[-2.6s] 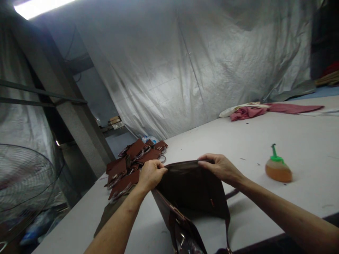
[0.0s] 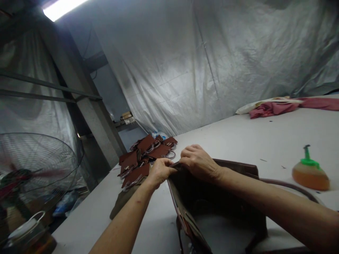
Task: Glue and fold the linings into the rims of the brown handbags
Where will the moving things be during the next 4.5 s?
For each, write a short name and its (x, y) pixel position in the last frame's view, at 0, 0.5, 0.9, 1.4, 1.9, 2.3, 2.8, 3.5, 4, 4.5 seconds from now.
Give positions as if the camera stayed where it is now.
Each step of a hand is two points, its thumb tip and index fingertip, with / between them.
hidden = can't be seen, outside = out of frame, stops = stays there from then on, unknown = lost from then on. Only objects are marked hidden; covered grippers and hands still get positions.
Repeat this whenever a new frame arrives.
left hand: (177, 173)/(176, 169) (177, 172)/(176, 169) (177, 172)/(178, 169) (177, 172)/(177, 170) (177, 172)/(177, 169) (176, 172)/(176, 169) (178, 173)/(180, 170) (181, 170)/(178, 169) (180, 167)/(179, 169) (179, 166)/(177, 168)
right hand: (181, 163)/(182, 165) (181, 161)/(183, 165) (185, 162)/(183, 166) (184, 164)/(182, 167) (180, 166)/(180, 168) (182, 164)/(181, 169) (183, 163)/(181, 167) (188, 160)/(184, 158) (182, 161)/(183, 164) (186, 162)/(187, 164)

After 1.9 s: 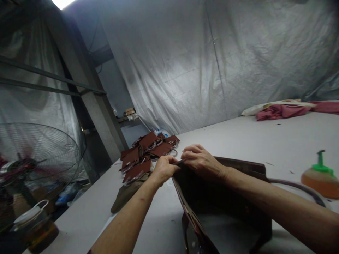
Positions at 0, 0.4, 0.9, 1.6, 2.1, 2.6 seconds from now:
right hand: (185, 164)/(184, 166) (187, 162)/(186, 167) (188, 161)/(186, 165) (193, 158)/(189, 156) (187, 159)/(187, 162) (191, 160)/(191, 163)

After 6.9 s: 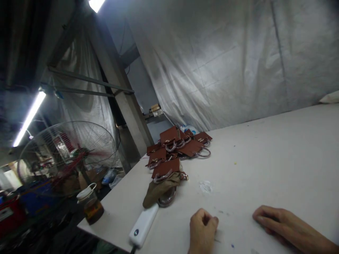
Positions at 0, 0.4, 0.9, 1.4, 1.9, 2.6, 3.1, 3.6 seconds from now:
brown handbag with olive lining: (164, 180) (162, 178) (170, 183) (218, 192) (251, 187) (268, 217) (280, 220) (281, 218)
left hand: (213, 217)/(212, 223) (172, 179)/(177, 178) (170, 170)/(169, 174) (186, 161)/(184, 167) (185, 190)/(185, 196) (238, 199)/(231, 176) (241, 187)/(235, 164) (245, 190)/(248, 188)
right hand: (253, 215)/(261, 228) (254, 214)/(263, 228) (253, 214)/(262, 225) (274, 214)/(253, 195) outside outside/(331, 215) outside outside

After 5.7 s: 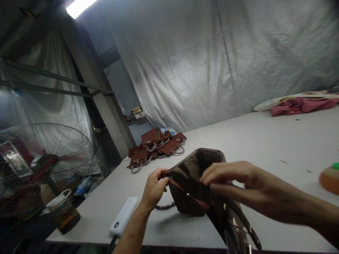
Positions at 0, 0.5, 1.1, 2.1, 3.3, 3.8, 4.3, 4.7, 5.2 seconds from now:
left hand: (169, 179)/(171, 174) (171, 176)/(173, 173) (176, 174)/(176, 174) (177, 171)/(177, 176) (192, 161)/(192, 161) (191, 162)/(191, 163) (191, 161)/(192, 163) (195, 161)/(193, 160) (182, 159)/(183, 162)

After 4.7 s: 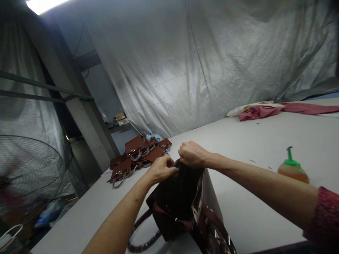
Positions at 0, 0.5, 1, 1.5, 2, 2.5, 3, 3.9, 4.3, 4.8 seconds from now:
brown handbag with olive lining: (185, 203) (182, 210) (183, 211) (181, 211) (182, 212) (182, 210) (181, 212) (179, 206) stops
left hand: (177, 170)/(176, 169) (165, 169)/(166, 172) (167, 171)/(173, 162) (169, 169)/(174, 164) (171, 168)/(175, 164) (175, 166)/(175, 166) (178, 168)/(175, 167) (153, 173)/(157, 165) (157, 171)/(159, 170) (159, 170)/(157, 173)
right hand: (182, 159)/(183, 160) (184, 153)/(183, 155) (182, 169)/(178, 164) (181, 165)/(178, 167) (184, 162)/(182, 165) (184, 162)/(180, 164) (184, 164)/(180, 165) (190, 178)/(188, 173) (191, 179)/(190, 176) (193, 171)/(192, 170)

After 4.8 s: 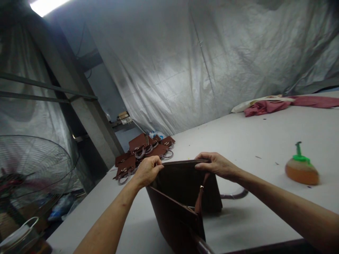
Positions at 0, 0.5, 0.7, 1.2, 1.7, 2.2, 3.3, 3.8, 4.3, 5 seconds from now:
brown handbag with olive lining: (183, 201) (184, 203) (187, 202) (194, 204) (195, 205) (199, 202) (207, 182) (211, 172) (182, 195) (189, 202)
left hand: (162, 166)/(161, 169) (162, 167)/(161, 170) (164, 167)/(164, 169) (167, 175)/(164, 166) (169, 171)/(166, 175) (171, 168)/(169, 165) (147, 170)/(148, 165) (185, 194)/(177, 177) (154, 194)/(157, 186) (159, 192)/(158, 189)
right hand: (196, 167)/(196, 166) (191, 163)/(189, 164) (187, 162)/(192, 164) (181, 165)/(179, 167) (180, 166)/(179, 170) (176, 160)/(177, 163) unknown

